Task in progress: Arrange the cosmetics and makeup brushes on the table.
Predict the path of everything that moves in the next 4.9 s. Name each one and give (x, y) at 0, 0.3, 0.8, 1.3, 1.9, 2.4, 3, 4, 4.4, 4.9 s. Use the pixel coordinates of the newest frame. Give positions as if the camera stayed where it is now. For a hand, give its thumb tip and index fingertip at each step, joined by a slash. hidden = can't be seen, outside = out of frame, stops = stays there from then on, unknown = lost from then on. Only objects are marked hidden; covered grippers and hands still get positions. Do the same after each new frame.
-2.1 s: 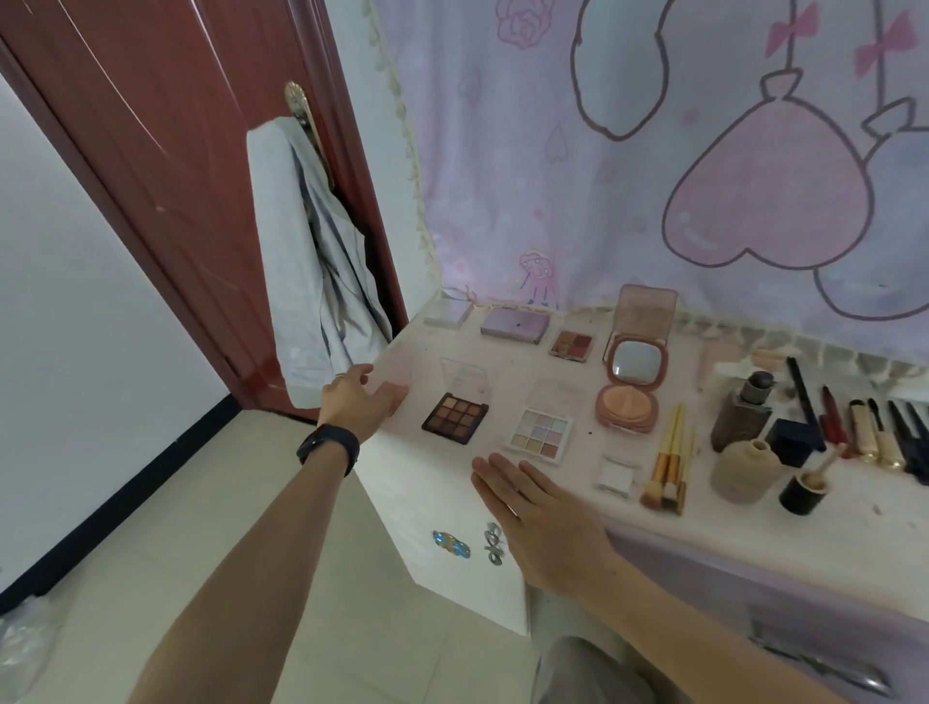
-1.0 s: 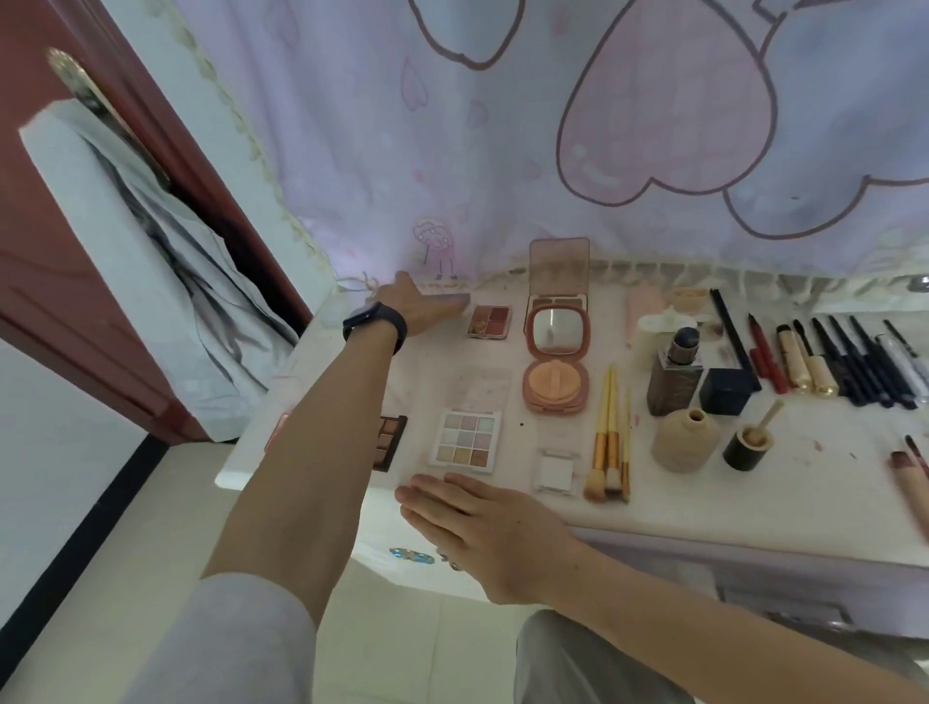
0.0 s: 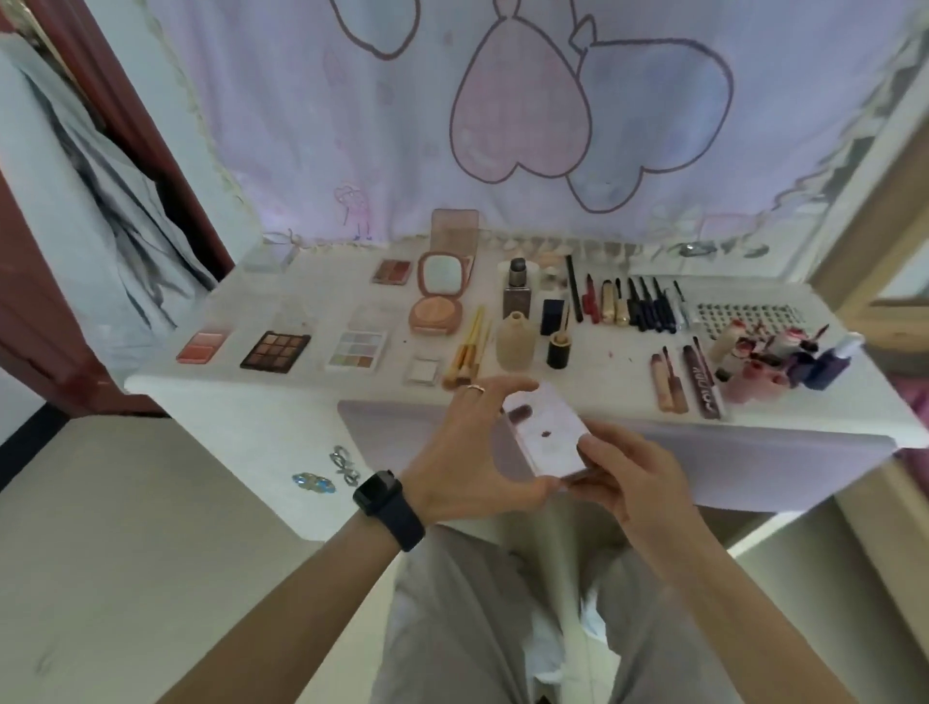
lilac rectangular powder compact: (547, 431) (608, 469) (628, 474) (616, 476) (629, 515) (608, 492) (584, 449) (607, 442) (597, 456) (579, 462)
left hand: (557, 488)/(539, 386) (652, 530)/(581, 408) (656, 528)/(607, 406) (639, 524)/(619, 437) (648, 532)/(616, 455) (619, 510)/(596, 445) (615, 478)/(577, 409) (617, 478)/(582, 379) (599, 454)/(578, 381) (571, 457)/(571, 435)
right hand: (581, 438)/(566, 426) (646, 496)/(625, 493) (635, 528)/(617, 479) (645, 502)/(618, 465) (626, 521)/(624, 466) (623, 511)/(600, 457) (620, 462)/(584, 412) (598, 455)/(599, 384) (595, 468)/(581, 398) (608, 443)/(611, 472)

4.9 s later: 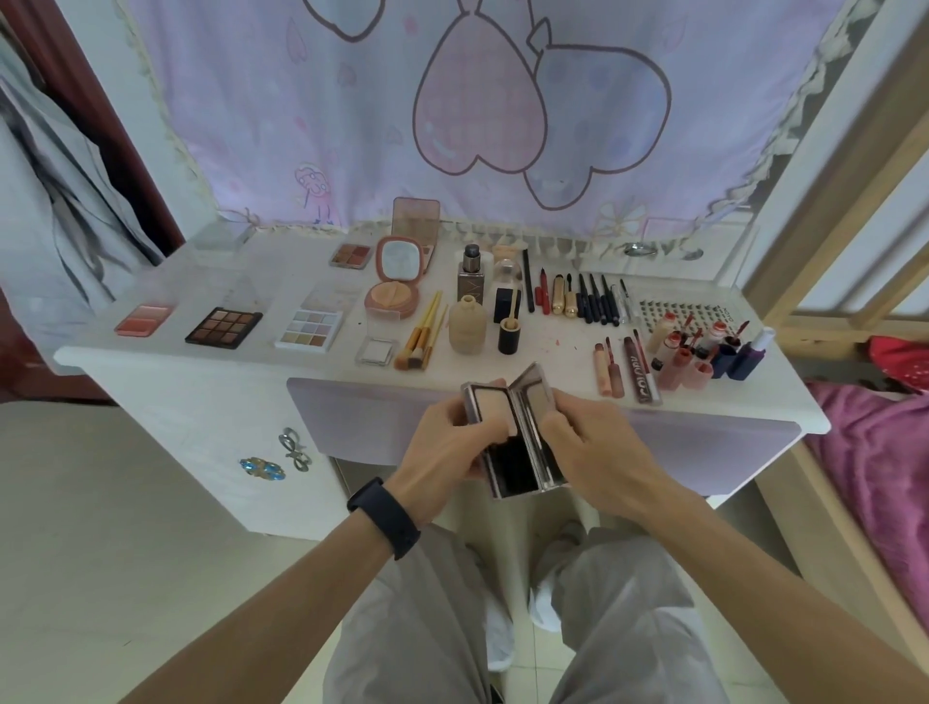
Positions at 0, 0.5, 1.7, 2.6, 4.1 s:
lilac rectangular powder compact: (517, 435) (513, 426) (402, 394) (250, 186) (303, 224)
left hand: (509, 429)/(512, 410) (493, 401)/(494, 387) (416, 454)/(396, 350) (284, 205)/(247, 208) (322, 256)/(288, 243)
right hand: (542, 413)/(545, 443) (535, 382)/(522, 391) (429, 344)/(391, 370) (285, 394)/(258, 376) (283, 366)/(261, 375)

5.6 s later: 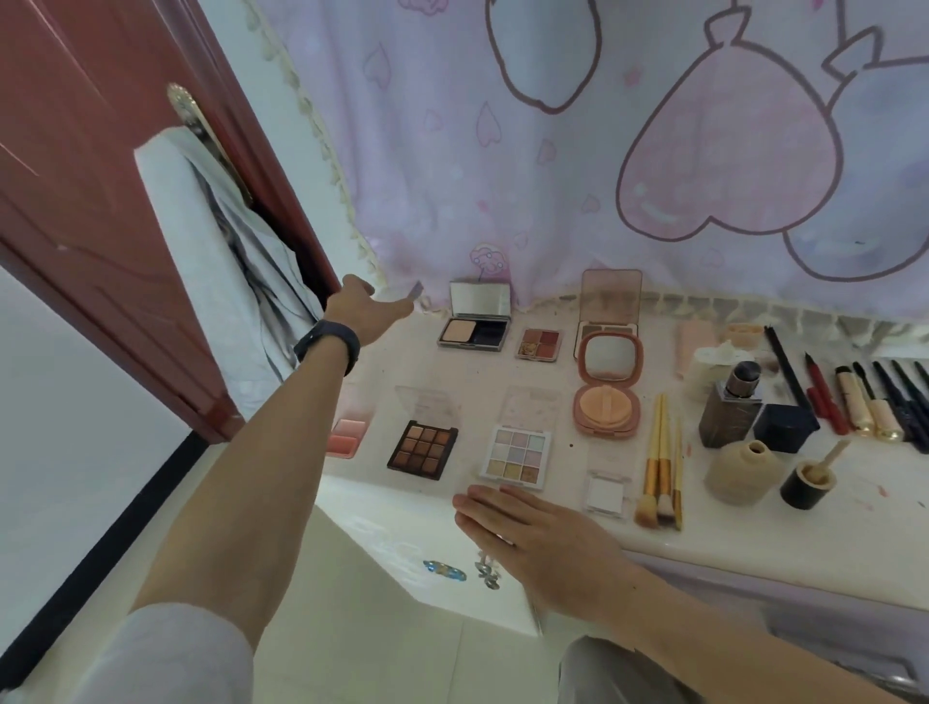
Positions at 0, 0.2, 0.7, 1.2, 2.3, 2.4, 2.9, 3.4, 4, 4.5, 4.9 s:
small white square powder compact: (398, 293) (396, 286) (663, 484) (922, 663) outside outside outside outside outside outside outside
left hand: (424, 285)/(373, 294) (420, 295)/(380, 282) (666, 539)/(632, 431) outside/(869, 580) outside outside outside outside/(927, 682) outside outside/(916, 639) outside/(921, 659)
right hand: (508, 553)/(466, 512) (518, 561)/(470, 520) (823, 513)/(726, 493) outside outside outside outside outside outside outside outside

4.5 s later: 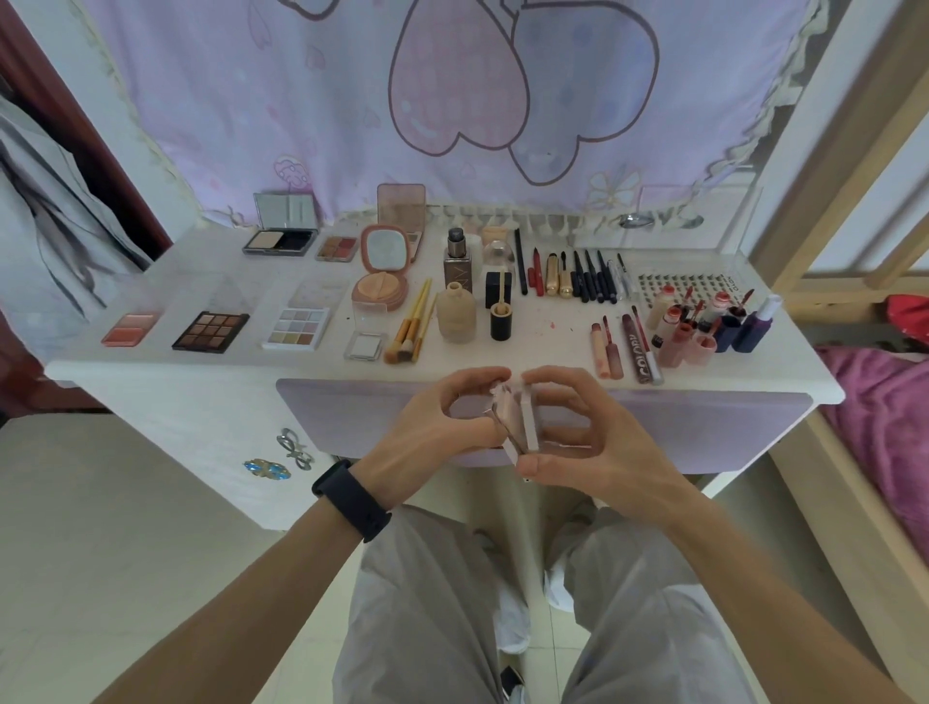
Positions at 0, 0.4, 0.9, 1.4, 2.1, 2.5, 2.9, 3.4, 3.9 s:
small white square powder compact: (517, 421) (515, 416) (522, 410) (523, 408) (490, 410) (355, 395) (113, 287) (110, 198) (197, 234)
left hand: (504, 435)/(509, 374) (493, 463)/(505, 382) (505, 461)/(507, 377) (509, 433)/(509, 376) (476, 463)/(478, 372) (356, 455)/(355, 366) (147, 326)/(117, 327) (142, 223)/(113, 248) (220, 254)/(184, 259)
right hand: (518, 467)/(525, 370) (536, 457)/(537, 354) (540, 452)/(541, 349) (541, 451)/(543, 349) (496, 462)/(488, 356) (363, 453)/(364, 336) (271, 415)/(261, 373) (258, 387)/(245, 357) (261, 383)/(235, 359)

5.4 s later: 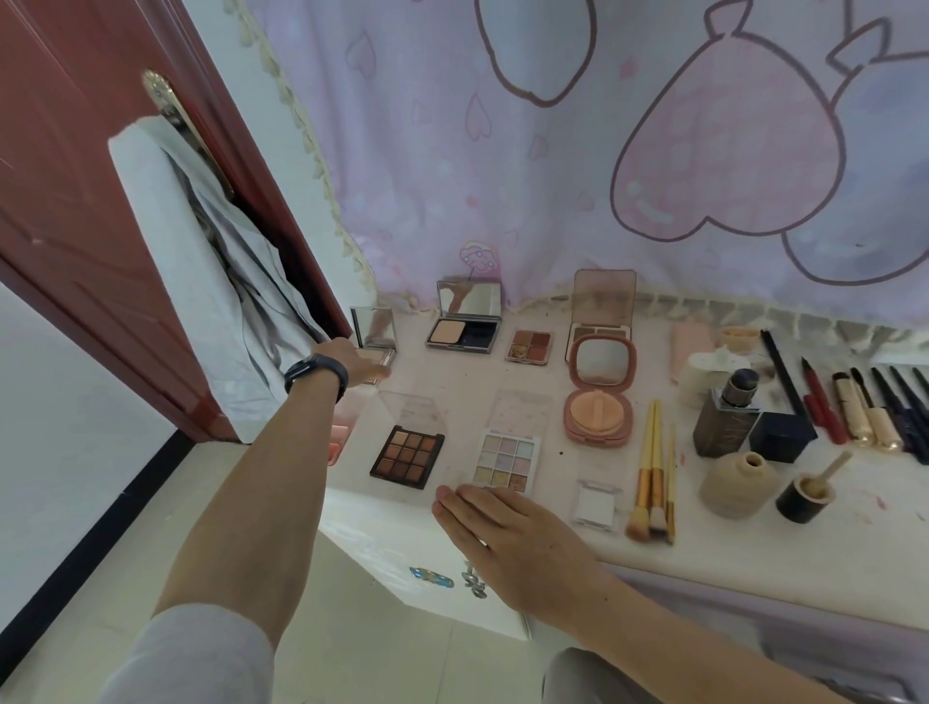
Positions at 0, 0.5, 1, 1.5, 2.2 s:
left hand: (390, 369)/(351, 372) (369, 334)/(346, 312) (566, 531)/(567, 489) (830, 644)/(804, 560) (812, 628)/(790, 545)
right hand: (470, 538)/(440, 506) (476, 539)/(445, 507) (666, 662)/(644, 617) (895, 680)/(895, 599) (899, 678)/(900, 605)

